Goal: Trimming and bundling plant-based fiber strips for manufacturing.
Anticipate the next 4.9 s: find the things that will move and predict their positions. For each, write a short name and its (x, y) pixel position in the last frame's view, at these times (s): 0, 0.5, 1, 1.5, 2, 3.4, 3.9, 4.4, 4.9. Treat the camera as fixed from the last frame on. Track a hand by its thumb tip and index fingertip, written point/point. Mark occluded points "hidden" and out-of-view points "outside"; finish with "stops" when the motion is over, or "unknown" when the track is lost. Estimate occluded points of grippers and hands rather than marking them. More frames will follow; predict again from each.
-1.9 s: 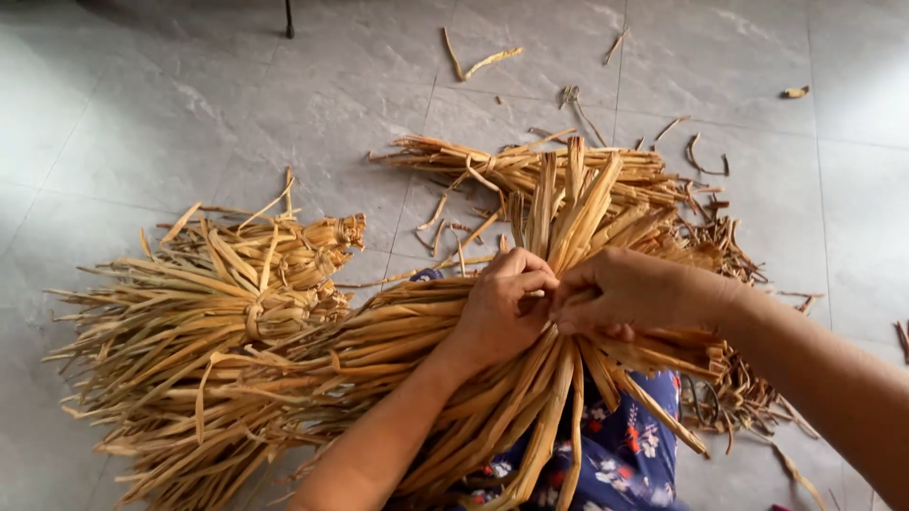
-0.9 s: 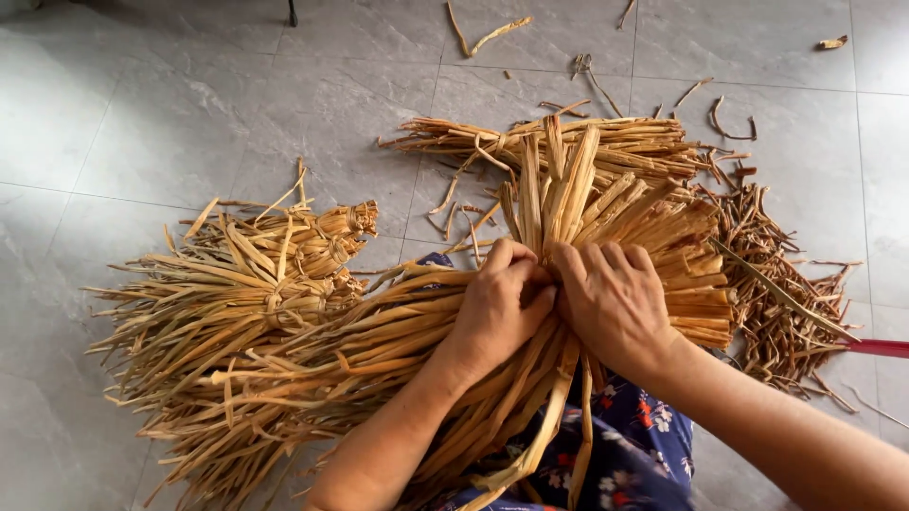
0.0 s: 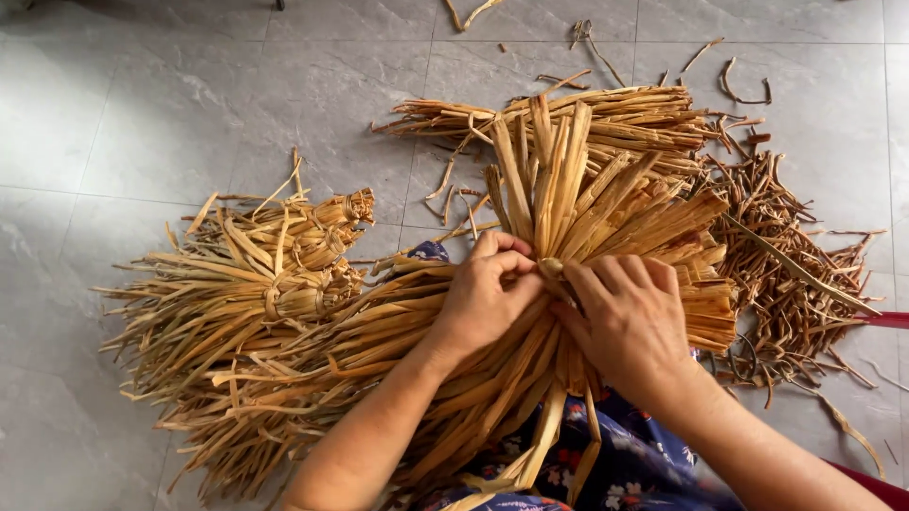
large tied bundle of dried fiber strips: (540, 284) (547, 309) (593, 196) (693, 187) (593, 253) (568, 357) (559, 315) (546, 313) (548, 338)
left hand: (543, 284)/(536, 277) (527, 248)/(514, 250) (619, 50)/outside (694, 206)/(727, 79) (550, 332)/(585, 259) (573, 374)/(565, 290) (590, 401)/(532, 237) (583, 361)/(561, 269) (570, 389)/(552, 254)
right hand: (552, 307)/(565, 266) (573, 320)/(572, 298) (684, 419)/(666, 312) (861, 224)/(803, 122) (703, 354)/(625, 227) (555, 384)/(572, 297) (548, 299)/(564, 234) (534, 387)/(554, 233) (524, 350)/(539, 306)

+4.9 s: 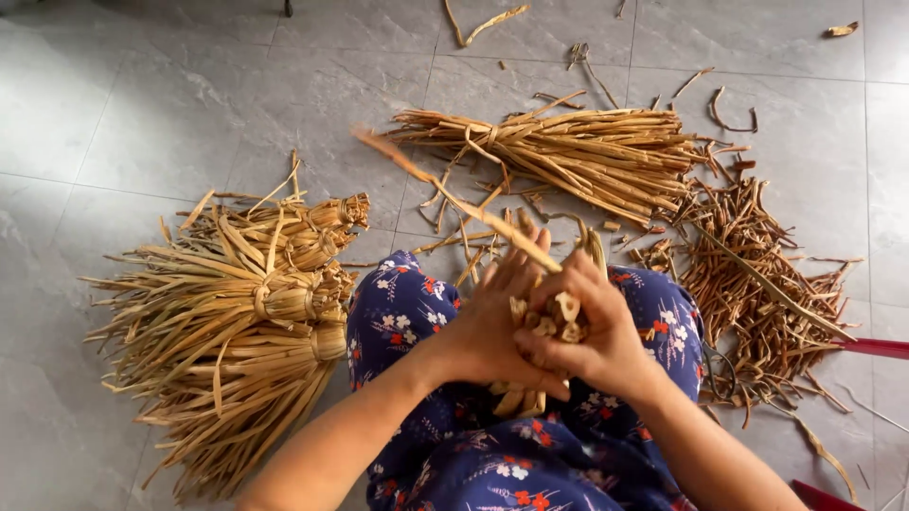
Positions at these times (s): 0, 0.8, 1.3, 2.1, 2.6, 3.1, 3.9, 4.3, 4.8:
large tied bundle of dried fiber strips: (547, 326) (540, 323) (540, 326) (424, 278) (488, 336) (498, 360) (539, 346) (544, 346) (533, 349)
single long greenish-tan fiber strip: (770, 287) (770, 287) (770, 287) (770, 287) (770, 287) (770, 287) (770, 287) (770, 287) (776, 257)
left hand: (566, 378)/(555, 247) (559, 351)/(544, 247) (555, 360)/(552, 290) (477, 336)/(470, 248) (489, 377)/(501, 328) (516, 392)/(517, 353) (562, 358)/(556, 325) (569, 390)/(569, 318) (559, 390)/(548, 319)
right hand: (523, 335)/(540, 295) (592, 243)/(559, 208) (578, 223)/(576, 222) (674, 278)/(664, 266) (490, 423)/(505, 230) (483, 385)/(501, 317) (519, 330)/(536, 317) (732, 237)/(723, 208) (750, 303)/(753, 299)

